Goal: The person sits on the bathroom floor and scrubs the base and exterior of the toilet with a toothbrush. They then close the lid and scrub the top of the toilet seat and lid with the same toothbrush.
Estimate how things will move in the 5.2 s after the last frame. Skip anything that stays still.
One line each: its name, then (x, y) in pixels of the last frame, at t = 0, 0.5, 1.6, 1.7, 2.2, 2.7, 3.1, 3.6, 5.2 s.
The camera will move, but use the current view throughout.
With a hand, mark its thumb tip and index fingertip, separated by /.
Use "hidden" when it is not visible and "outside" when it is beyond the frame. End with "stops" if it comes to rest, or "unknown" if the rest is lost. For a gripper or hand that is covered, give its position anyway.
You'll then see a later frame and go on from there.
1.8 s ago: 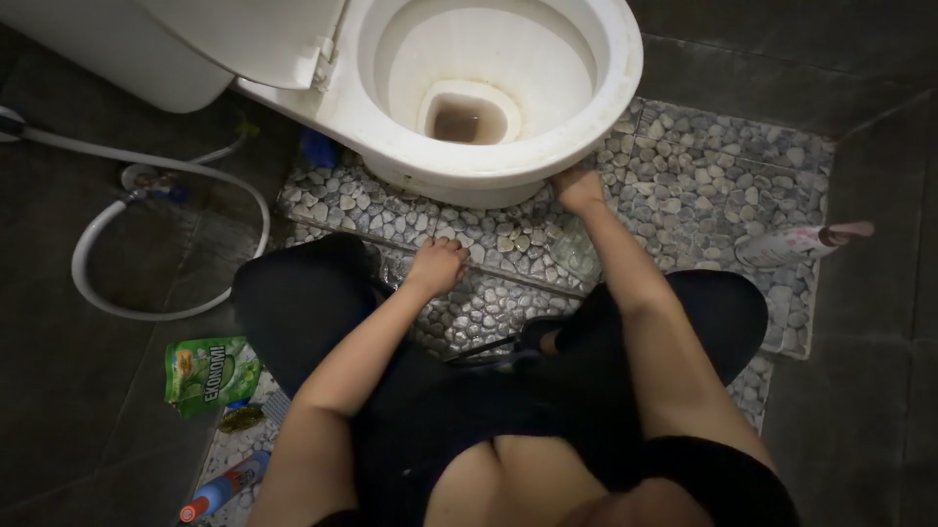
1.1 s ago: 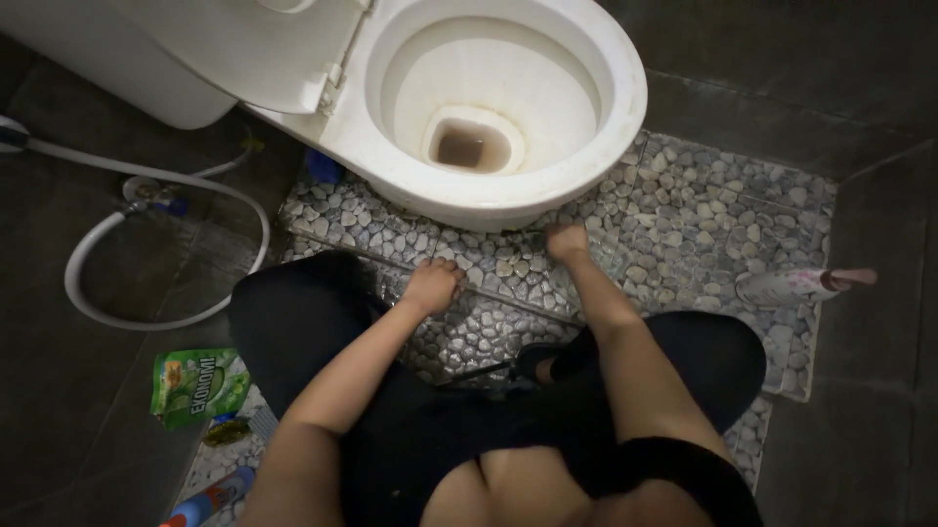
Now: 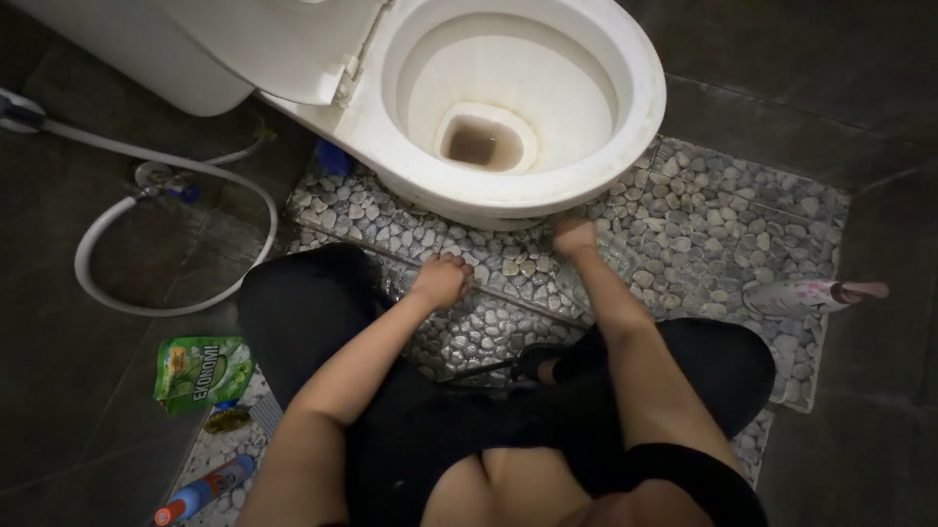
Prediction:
green and black toothbrush: hidden hidden hidden hidden hidden hidden hidden (590, 227) (517, 237)
right hand: (559, 224)/(558, 217) (564, 229)/(566, 223) (573, 216)/(571, 212) (573, 212)/(571, 207) (572, 222)/(568, 213) (573, 222)/(572, 219) (575, 225)/(569, 217) (594, 231)/(597, 232) (505, 237)/(501, 237)

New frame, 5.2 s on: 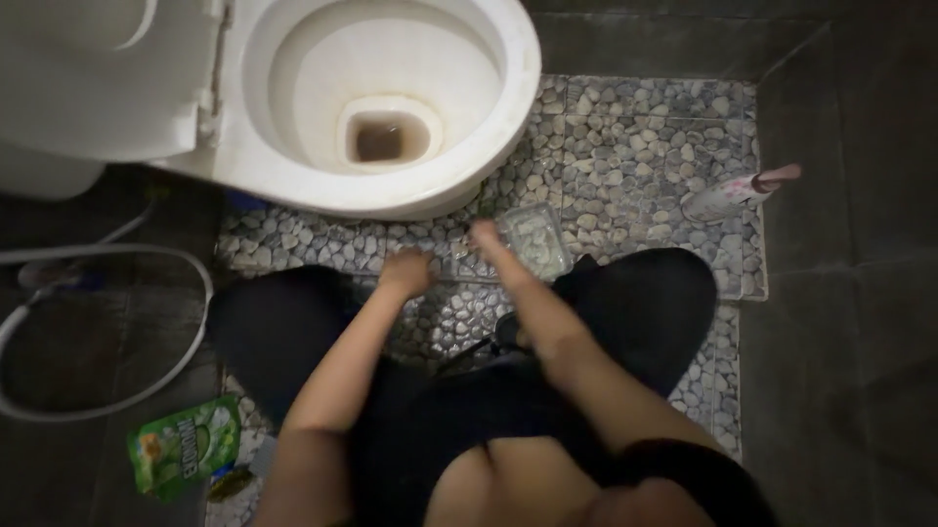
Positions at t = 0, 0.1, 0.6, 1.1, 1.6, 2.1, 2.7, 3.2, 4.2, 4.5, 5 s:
green and black toothbrush: (478, 214) (476, 213) hidden hidden hidden hidden hidden hidden hidden (481, 202) (492, 187)
right hand: (466, 218)/(463, 220) (461, 221)/(455, 223) (457, 223)/(457, 222) (443, 216)/(445, 215) (440, 218)/(439, 209) (446, 213)/(447, 205) (465, 214)/(469, 207) (464, 213)/(466, 205) (449, 218)/(443, 229) (470, 211)/(459, 219) (483, 199)/(470, 206)

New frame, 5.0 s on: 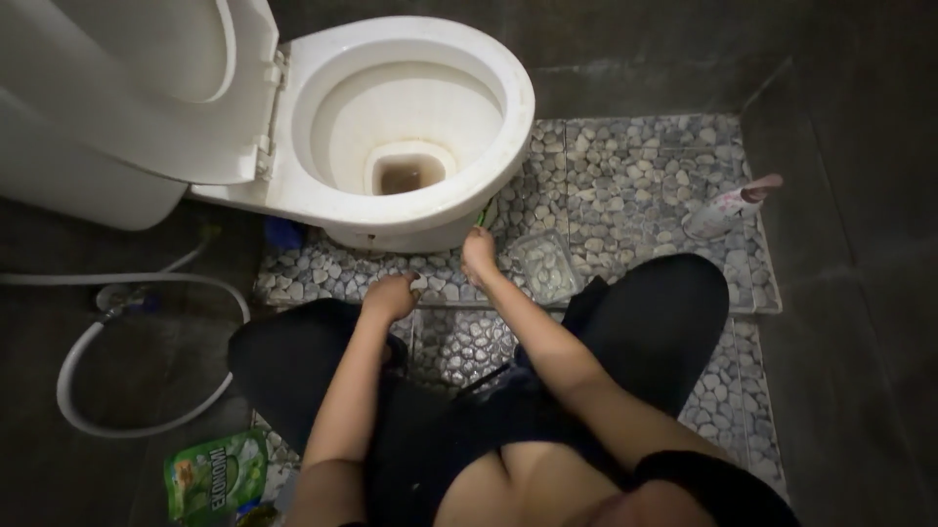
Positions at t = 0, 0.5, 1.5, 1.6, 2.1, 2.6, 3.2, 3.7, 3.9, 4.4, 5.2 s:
green and black toothbrush: (484, 215) (484, 227) (517, 172) (502, 198) (476, 219) (451, 229) (463, 224) (495, 204) (459, 221) (420, 231) (434, 211)
right hand: (476, 226)/(465, 234) (478, 233)/(468, 245) (489, 207)/(491, 215) (482, 219)/(485, 226) (470, 237)/(475, 235) (458, 246)/(464, 241) (479, 244)/(476, 237) (487, 235)/(486, 232) (479, 235)/(478, 232) (448, 250)/(453, 248) (466, 236)/(439, 206)

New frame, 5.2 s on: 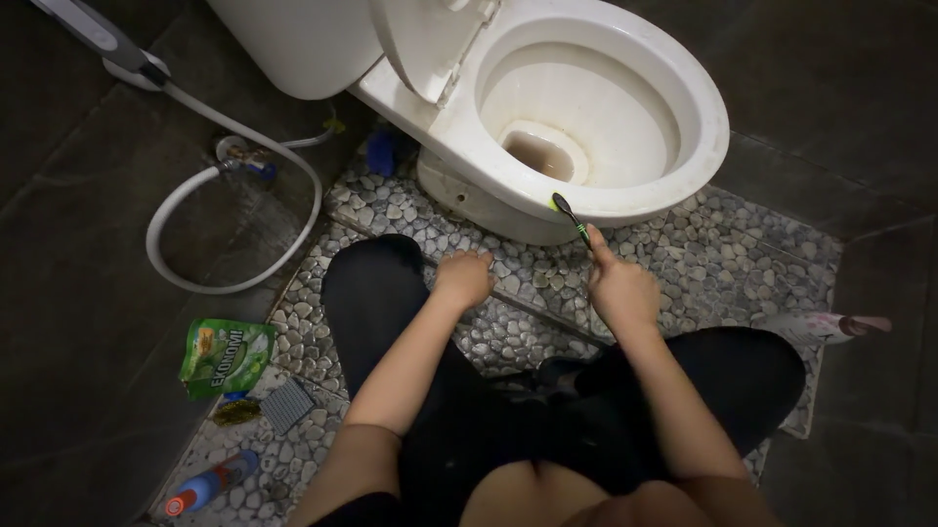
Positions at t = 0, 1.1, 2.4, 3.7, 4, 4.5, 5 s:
green and black toothbrush: (575, 222) (545, 205) (677, 219) (712, 180) (684, 262) (581, 325) (703, 242)
left hand: (493, 279)/(487, 257) (492, 283)/(486, 261) (490, 283)/(484, 261) (493, 287)/(489, 266) (495, 290)/(491, 272) stops
right hand: (590, 262)/(582, 221) (574, 260)/(564, 214) (687, 272)/(688, 228) (722, 231)/(722, 192) (676, 303)/(675, 292) (603, 335)/(602, 333) (695, 278)/(703, 267)

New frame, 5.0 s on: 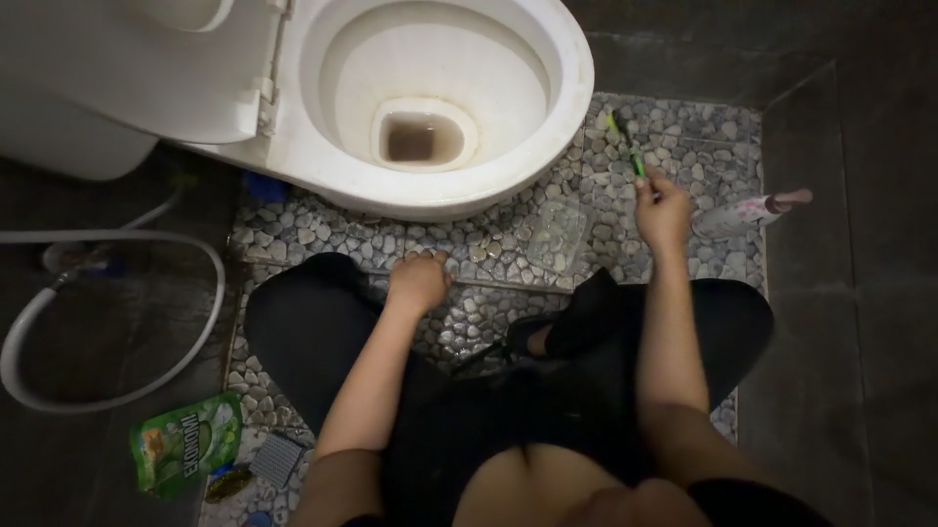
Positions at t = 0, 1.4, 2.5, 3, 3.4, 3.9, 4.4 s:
green and black toothbrush: (630, 148) (536, 174) hidden (527, 187) (525, 186) (506, 191) (473, 190)
right hand: (635, 188)/(639, 174) (574, 218)/(567, 179) (576, 178)/(566, 169) (554, 193)/(545, 181) (554, 194)/(548, 184) (542, 198)/(536, 188) (505, 199)/(505, 193)

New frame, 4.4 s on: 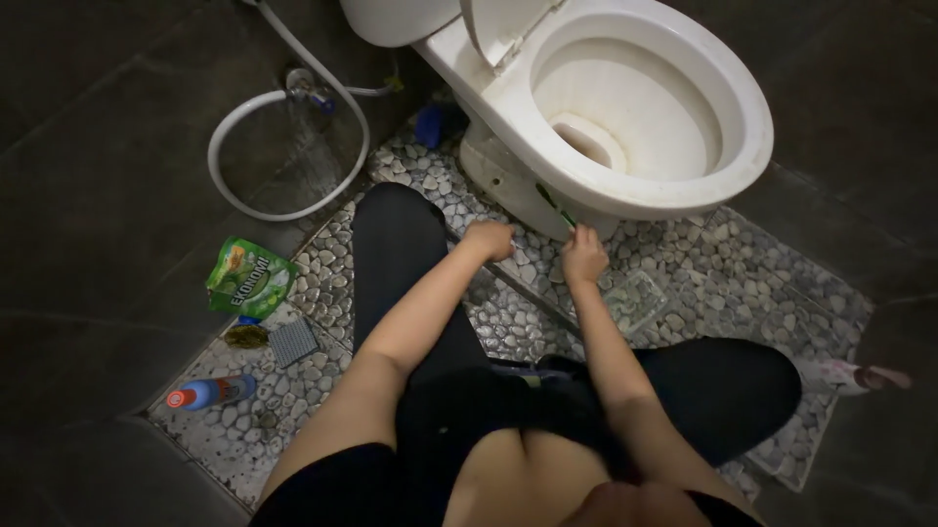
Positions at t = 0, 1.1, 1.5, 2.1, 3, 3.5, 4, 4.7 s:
green and black toothbrush: (558, 209) (648, 251) (675, 301) (689, 282) (712, 285) (710, 278) (712, 281) (663, 320)
white toilet lid and seat: (501, 26) (483, 16) outside outside (641, 87) (606, 108) (585, 126) (543, 125)
left hand: (511, 253)/(510, 236) (465, 47)/(438, 20) outside outside (551, 138)/(561, 116) (535, 174)/(554, 165) (530, 197)/(546, 186) (556, 304)/(550, 300)
right hand: (579, 232)/(581, 227) (653, 274)/(655, 271) (686, 328)/(689, 336) (690, 310)/(697, 314) (710, 311)/(718, 313) (708, 306)/(716, 308) (708, 310)/(719, 312) (672, 349)/(677, 345)

